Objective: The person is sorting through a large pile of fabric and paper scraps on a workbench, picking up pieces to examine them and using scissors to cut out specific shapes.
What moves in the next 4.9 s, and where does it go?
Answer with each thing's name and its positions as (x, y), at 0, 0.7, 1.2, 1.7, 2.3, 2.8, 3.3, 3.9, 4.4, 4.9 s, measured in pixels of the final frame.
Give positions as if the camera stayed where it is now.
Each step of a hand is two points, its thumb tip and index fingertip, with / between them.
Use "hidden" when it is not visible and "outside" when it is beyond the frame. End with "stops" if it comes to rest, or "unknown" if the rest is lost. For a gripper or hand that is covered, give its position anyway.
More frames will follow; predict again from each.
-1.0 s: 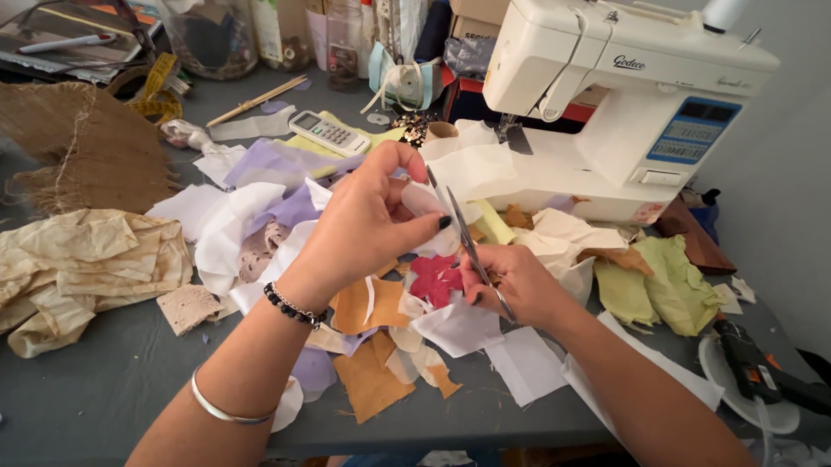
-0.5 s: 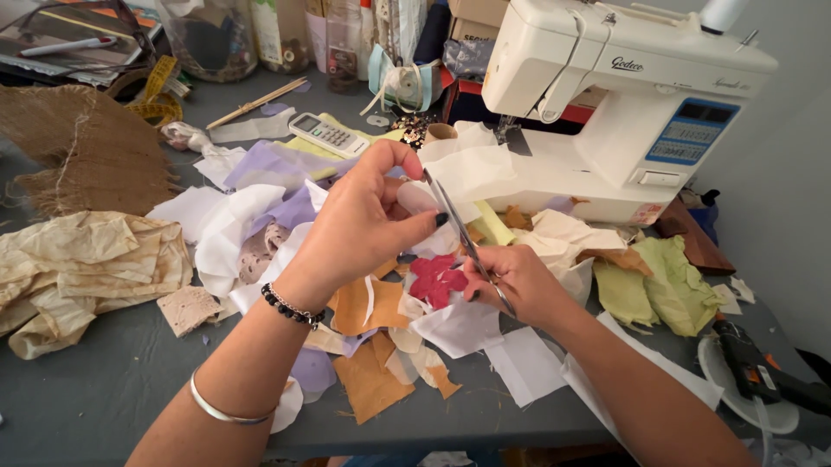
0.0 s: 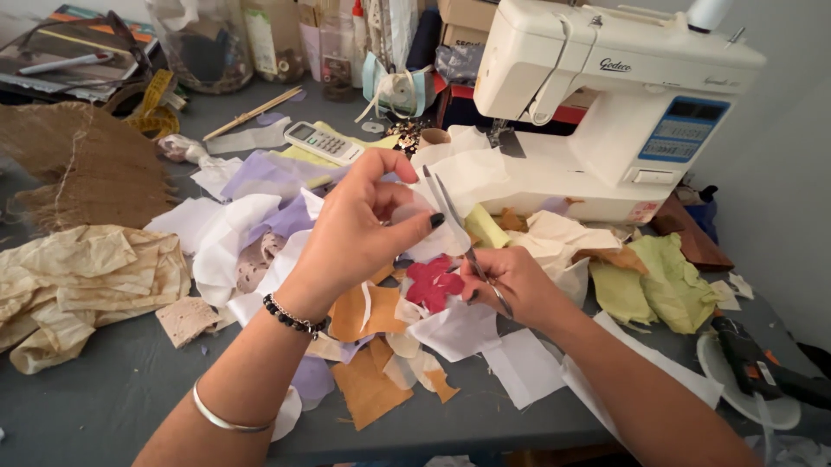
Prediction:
metal scissors: (464, 240) (461, 236) (462, 236) (498, 211) (509, 221) (479, 233) (439, 253) (439, 277) stops
sheer white flower cutout: (434, 227) (437, 223) (439, 223) (447, 234) (434, 249) (435, 227) stops
sheer white fabric offcut: hidden hidden hidden hidden (413, 193) (405, 185) (350, 268) (255, 412) hidden hidden
left hand: (426, 222)/(409, 182) (434, 224)/(414, 186) (431, 223)/(411, 184) (438, 231)/(429, 197) (417, 195)/(432, 187) (423, 201)/(423, 192) (354, 148)/(328, 166) (226, 407)/(236, 388) unknown
right hand: (453, 293)/(471, 298) (453, 289)/(466, 299) (452, 287)/(467, 298) (479, 259)/(466, 257) (459, 270)/(465, 261) (460, 279)/(463, 269) (470, 280)/(461, 252) (486, 261)/(484, 249) outside (828, 424)/(795, 366)

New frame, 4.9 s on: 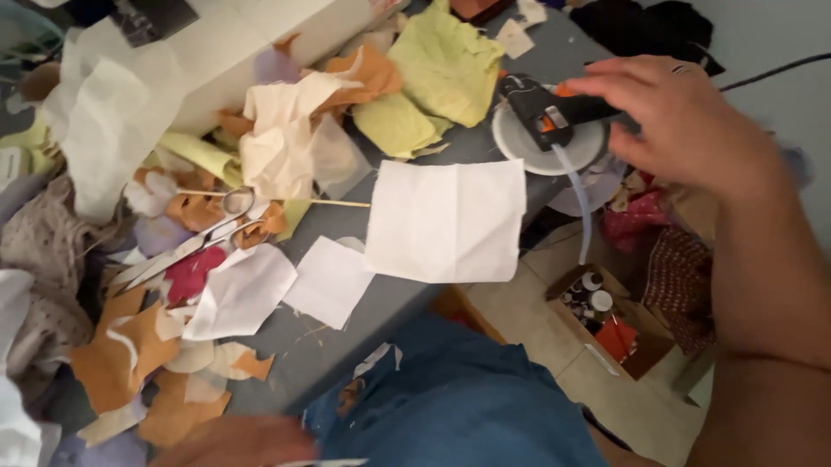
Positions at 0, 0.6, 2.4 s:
large white fabric square: (447, 221) (462, 198) (390, 196)
right hand: (617, 127)/(573, 85) (456, 286)/(411, 261) (190, 199)/(235, 197)

